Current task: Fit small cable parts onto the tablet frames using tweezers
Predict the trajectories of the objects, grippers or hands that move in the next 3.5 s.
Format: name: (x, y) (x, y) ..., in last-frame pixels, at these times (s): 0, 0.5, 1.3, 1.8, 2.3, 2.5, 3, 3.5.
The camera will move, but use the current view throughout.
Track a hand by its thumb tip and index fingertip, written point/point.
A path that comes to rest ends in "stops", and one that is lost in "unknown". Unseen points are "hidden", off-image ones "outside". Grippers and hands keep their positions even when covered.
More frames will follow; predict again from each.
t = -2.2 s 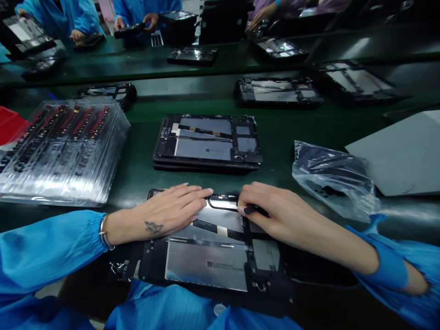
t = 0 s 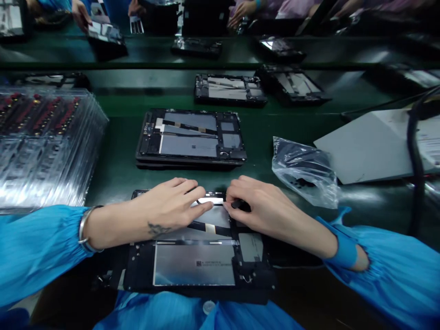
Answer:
black tablet frame: (198, 246) (194, 238) (194, 245) hidden (274, 234) (239, 229) (235, 221) (161, 290)
black tweezers: (240, 205) outside (216, 305) outside (368, 263) (331, 252) (322, 242) outside
thin black flex cable: (212, 204) (221, 205) (204, 209) hidden hidden hidden hidden (168, 226)
left hand: (197, 207)/(210, 201) (199, 199)/(215, 194) (199, 191)/(192, 192) (202, 178)/(184, 183) (190, 187)/(170, 213) (180, 173)/(167, 201) (183, 174)/(169, 198) (169, 209)/(160, 187)
right hand: (228, 202)/(232, 209) outside/(217, 329) (200, 308)/(174, 302) (329, 252)/(344, 239) (310, 227)/(311, 193) (279, 217)/(266, 191) (273, 211)/(260, 189) outside

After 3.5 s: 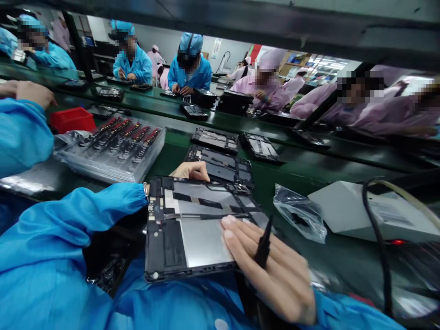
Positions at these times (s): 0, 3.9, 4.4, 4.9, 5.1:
black tablet frame: (221, 167) hidden (231, 207) (262, 222) (250, 223)
black tweezers: (263, 246) (349, 231) (346, 232) outside hidden
tiny black component: hidden (311, 216) (310, 217) (435, 284) hidden
right hand: (248, 253)/(228, 234) (331, 222)/(327, 222) (328, 224)/(324, 223) outside unknown

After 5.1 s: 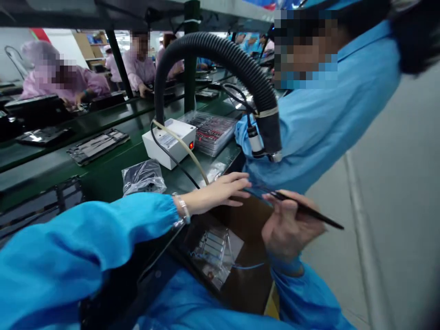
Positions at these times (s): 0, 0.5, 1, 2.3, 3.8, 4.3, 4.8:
black tablet frame: (41, 321) (52, 325) (60, 329) outside outside stops
black tweezers: (306, 210) (283, 183) hidden (43, 265) (64, 249) hidden hidden
left hand: (248, 180)/(251, 177) (180, 194)/(190, 184) (21, 306)/(36, 297) outside/(49, 300) outside outside unknown
right hand: (281, 197)/(282, 195) (299, 185)/(279, 192) unknown

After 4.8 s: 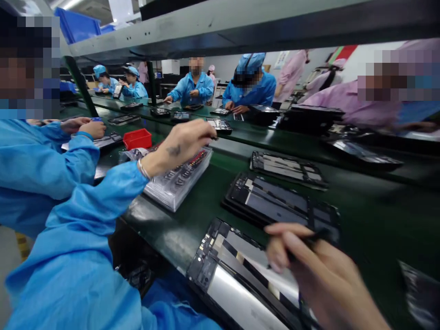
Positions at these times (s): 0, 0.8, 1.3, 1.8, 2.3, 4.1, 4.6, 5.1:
black tweezers: hidden (293, 240) (273, 270) (265, 260) (272, 268) (306, 285) (305, 276) (305, 268)
thin black flex cable: (214, 138) (257, 218) (254, 234) (226, 248) (232, 238) (246, 266) (243, 264) (241, 261)
left hand: (206, 142)/(211, 141) (260, 242)/(256, 233) (244, 242)/(230, 246) (123, 251)/(119, 258) (174, 243)/(179, 241) (197, 211)/(199, 214) (138, 232)/(142, 231) (168, 240)/(173, 231)

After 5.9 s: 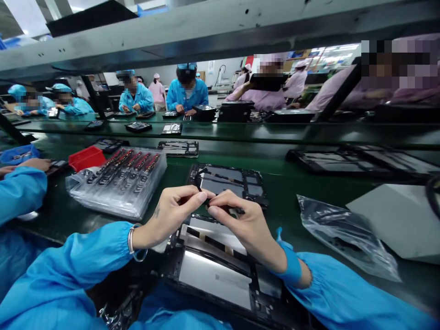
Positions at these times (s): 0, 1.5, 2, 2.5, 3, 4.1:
black tweezers: (232, 211) (268, 244) (268, 243) (268, 241) (271, 239) (268, 241)
thin black flex cable: (208, 200) (234, 233) stops
left hand: (208, 195)/(213, 199) (213, 238)/(214, 233) (211, 237)/(213, 234) (216, 240)/(218, 231) (214, 236)/(223, 226) (214, 238)/(227, 229)
right hand: (209, 207)/(209, 212) (254, 235)/(259, 247) stops

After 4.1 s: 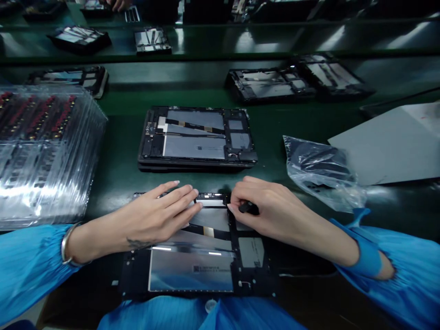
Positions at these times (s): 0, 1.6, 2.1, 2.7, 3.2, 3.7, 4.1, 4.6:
black tablet frame: (198, 247) (195, 246) hidden (261, 231) (243, 219) (252, 225) (261, 229) (264, 241)
black tweezers: (247, 208) outside hidden (381, 290) (342, 258) (346, 288) (335, 304) (335, 323)
thin black flex cable: (212, 206) (216, 222) hidden hidden hidden hidden hidden hidden
left hand: (186, 221)/(201, 205) (204, 198)/(195, 194) unknown
right hand: (234, 203)/(239, 213) (199, 329)/outside (361, 300)/(384, 288) (314, 246)/(308, 200) (286, 227)/(275, 189) (287, 249)/(283, 205) (280, 265)/(283, 219) (285, 279)/(293, 233)

